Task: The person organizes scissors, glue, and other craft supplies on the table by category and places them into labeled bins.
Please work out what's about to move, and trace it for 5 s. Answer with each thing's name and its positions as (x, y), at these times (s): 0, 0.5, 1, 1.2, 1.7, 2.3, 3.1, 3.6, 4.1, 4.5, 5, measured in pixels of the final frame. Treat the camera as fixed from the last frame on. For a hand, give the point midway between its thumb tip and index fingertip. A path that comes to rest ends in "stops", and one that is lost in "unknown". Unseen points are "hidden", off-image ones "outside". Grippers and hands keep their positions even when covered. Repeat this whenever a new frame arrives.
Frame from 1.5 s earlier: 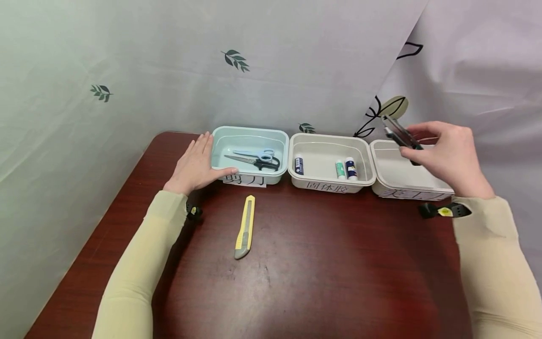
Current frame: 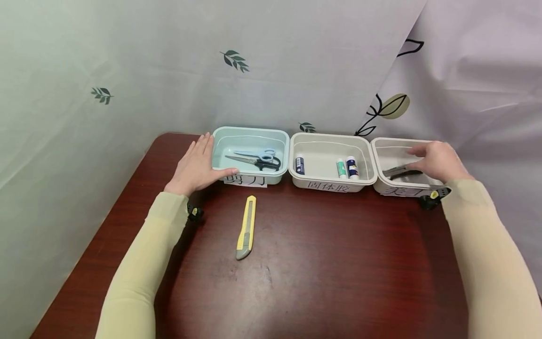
yellow utility knife: (246, 228) (246, 228) (246, 228) (246, 228) (246, 228) (246, 228) (246, 228) (248, 227) (249, 227) (269, 219) (305, 195)
right hand: (408, 158) (416, 139) (402, 129) (389, 132) (349, 149) (293, 185) (252, 229) (240, 233) (250, 229) (273, 221) (311, 197)

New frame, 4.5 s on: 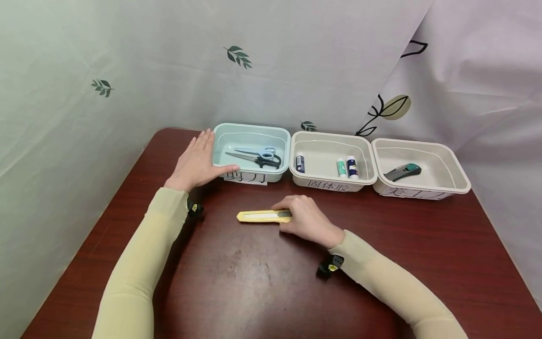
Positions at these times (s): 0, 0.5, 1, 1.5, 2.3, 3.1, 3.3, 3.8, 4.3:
yellow utility knife: (268, 217) (305, 193) (357, 166) (412, 156) (407, 163) stops
right hand: (273, 218) (311, 196) (365, 170) (422, 161) (418, 166) (418, 163) (420, 161) (420, 149) (412, 138)

